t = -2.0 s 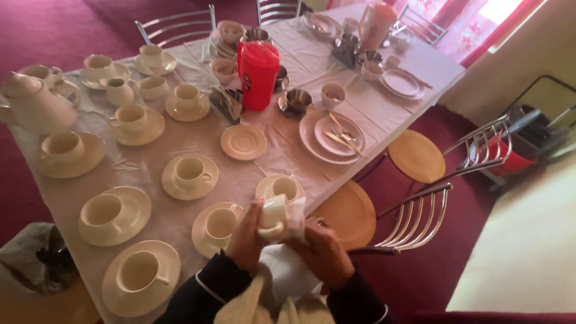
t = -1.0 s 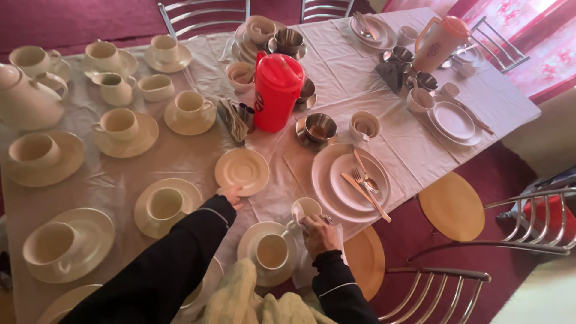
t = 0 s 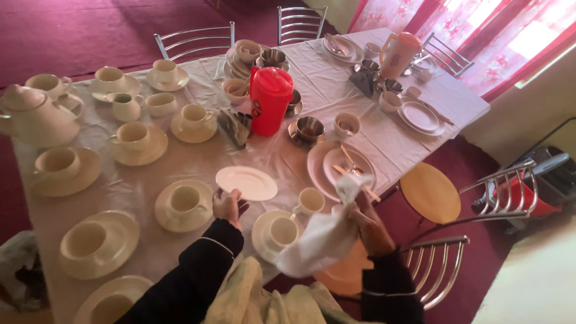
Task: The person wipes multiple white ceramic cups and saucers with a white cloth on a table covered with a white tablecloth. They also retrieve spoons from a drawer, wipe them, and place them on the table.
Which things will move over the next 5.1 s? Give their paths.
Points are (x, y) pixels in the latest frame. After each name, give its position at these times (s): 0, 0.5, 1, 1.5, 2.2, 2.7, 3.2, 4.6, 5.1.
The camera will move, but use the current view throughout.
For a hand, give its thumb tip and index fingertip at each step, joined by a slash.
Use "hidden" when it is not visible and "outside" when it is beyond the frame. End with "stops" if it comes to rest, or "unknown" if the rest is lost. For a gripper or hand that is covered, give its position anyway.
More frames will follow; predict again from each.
white ceramic cup: (311, 202) (311, 202) (311, 202) (311, 202) (311, 202) (311, 202) (311, 202) (310, 202) (268, 182)
white ceramic saucer: (247, 184) (267, 240) (275, 283) outside outside (304, 302) (253, 262) (252, 187) (247, 192)
white cloth: (322, 234) (254, 320) outside outside outside outside outside (320, 236) (296, 216)
left hand: (238, 193)/(226, 184) (229, 254)/(239, 240) (236, 303)/(249, 277) outside outside (263, 299)/(276, 294) (217, 261)/(229, 252) (258, 205)/(262, 194) (250, 213)/(253, 207)
right hand: (352, 212)/(352, 185) (255, 267)/(251, 233) (248, 312)/(251, 275) outside outside outside/(292, 298) (284, 290)/(283, 244) (317, 205)/(322, 211) (277, 185)/(280, 191)

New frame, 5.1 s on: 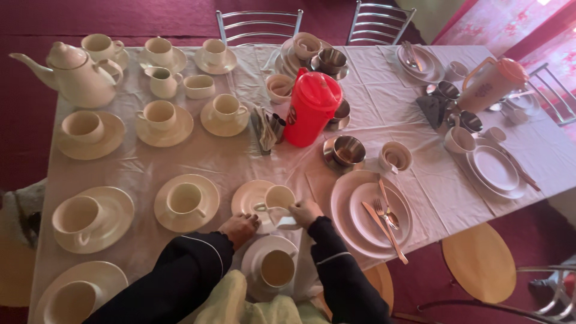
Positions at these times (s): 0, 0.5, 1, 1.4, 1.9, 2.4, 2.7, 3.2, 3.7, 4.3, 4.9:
white ceramic cup: (280, 202) (265, 199) (259, 200) (259, 200) (259, 200) (259, 200) (259, 200) (259, 200) hidden hidden hidden
white cloth: (301, 248) (285, 240) (314, 250) (324, 261) (337, 258) (328, 272) (311, 286) outside hidden hidden hidden
left hand: (252, 229)/(258, 222) (238, 224)/(233, 226) (265, 235)/(267, 213) (309, 236)/(313, 234) (331, 244)/(328, 246) (308, 264)/(314, 254) (291, 282)/(296, 272) outside unknown
right hand: (290, 207)/(293, 213) (274, 203)/(280, 209) (320, 212)/(312, 206) (323, 234)/(322, 233) (386, 204)/(390, 204) (374, 197)/(381, 195) (381, 208)/(387, 209) (350, 185)/(350, 181) unknown

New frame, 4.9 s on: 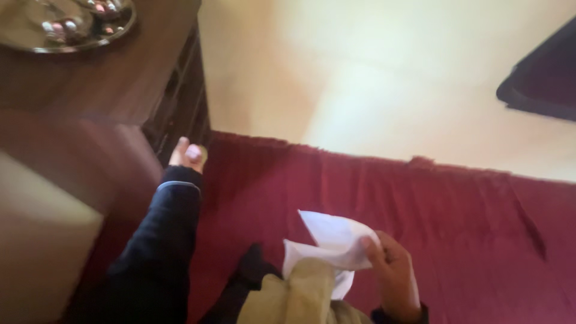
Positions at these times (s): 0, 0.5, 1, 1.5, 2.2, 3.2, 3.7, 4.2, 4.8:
white cloth: (331, 245) (322, 112) (281, 82) (300, 53) (293, 58) (278, 46) (272, 55) (272, 52) (274, 44)
wooden drawer: (178, 103) (178, 103) (177, 105) (194, 99) (207, 100) (214, 92) stops
left hand: (181, 138)/(187, 140) (152, 120)/(158, 122) (167, 126)/(174, 126) (207, 140)/(208, 143) (237, 151)/(239, 152) (181, 94)/(185, 101) (163, 86)/(158, 97) (170, 86)/(164, 96) (179, 91)/(172, 98)
right hand: (367, 244)/(357, 243) (347, 105)/(339, 115) (309, 66)/(301, 72) (306, 41)/(302, 49) (293, 45)/(288, 49) (284, 37)/(281, 43) (285, 45)/(283, 50) (285, 44)/(283, 48) (286, 34)/(283, 39)

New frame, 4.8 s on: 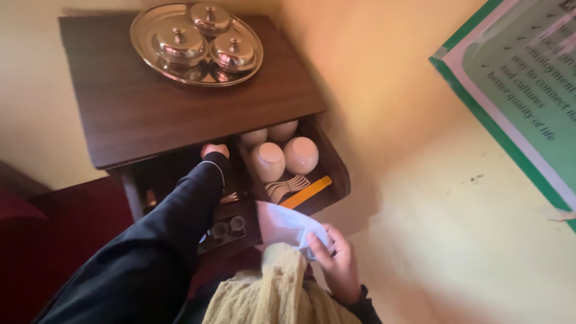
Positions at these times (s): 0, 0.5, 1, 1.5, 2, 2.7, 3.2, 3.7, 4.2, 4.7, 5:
white cloth: (288, 229) (277, 229) (263, 250) outside outside hidden hidden hidden hidden hidden hidden
small metal spoon: hidden (235, 189) outside outside hidden hidden hidden hidden hidden hidden hidden
left hand: (232, 157)/(221, 156) (222, 199)/(226, 197) (264, 280)/(265, 263) outside outside unknown
right hand: (311, 236)/(308, 235) (305, 222)/(299, 215) (292, 254)/(292, 223) outside outside unknown

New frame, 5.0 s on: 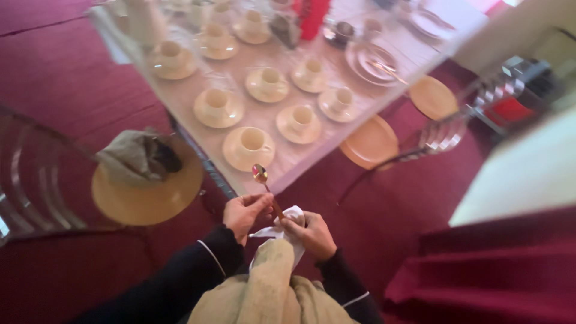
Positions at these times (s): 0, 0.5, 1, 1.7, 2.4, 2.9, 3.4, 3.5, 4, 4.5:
white cloth: (286, 228) (270, 181) (270, 164) (289, 153) (252, 191) (129, 279) outside outside outside hidden
small metal spoon: (267, 189) (237, 155) (234, 159) (235, 161) (245, 159) stops
left hand: (267, 197)/(268, 198) (245, 169)/(245, 169) (241, 171)/(240, 172) (241, 170)/(239, 173) (230, 190)/(230, 189) (112, 299)/(106, 292) outside outside outside unknown
right hand: (284, 222)/(279, 223) (272, 178)/(271, 182) (279, 160)/(277, 164) (297, 157)/(295, 159) (263, 191)/(258, 192) (124, 271)/(132, 272) outside outside outside unknown

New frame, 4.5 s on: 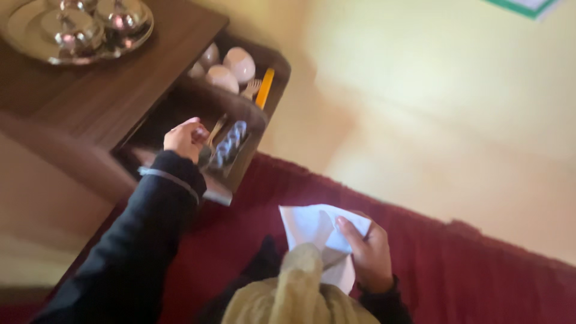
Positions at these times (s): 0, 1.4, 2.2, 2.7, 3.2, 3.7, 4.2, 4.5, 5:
white cloth: (322, 236) (303, 84) (304, 85) (289, 108) (224, 206) outside outside outside outside
small metal spoon: hidden hidden hidden (215, 120) (208, 220) outside outside outside hidden
left hand: (198, 126)/(200, 124) (181, 106)/(181, 107) (179, 110)/(180, 109) (230, 138)/(227, 133) (242, 217)/(227, 217) outside outside outside outside
right hand: (341, 222)/(336, 217) (321, 71)/(318, 79) (317, 72)/(313, 80) (291, 101)/(292, 110) (229, 198)/(208, 201) outside outside outside outside

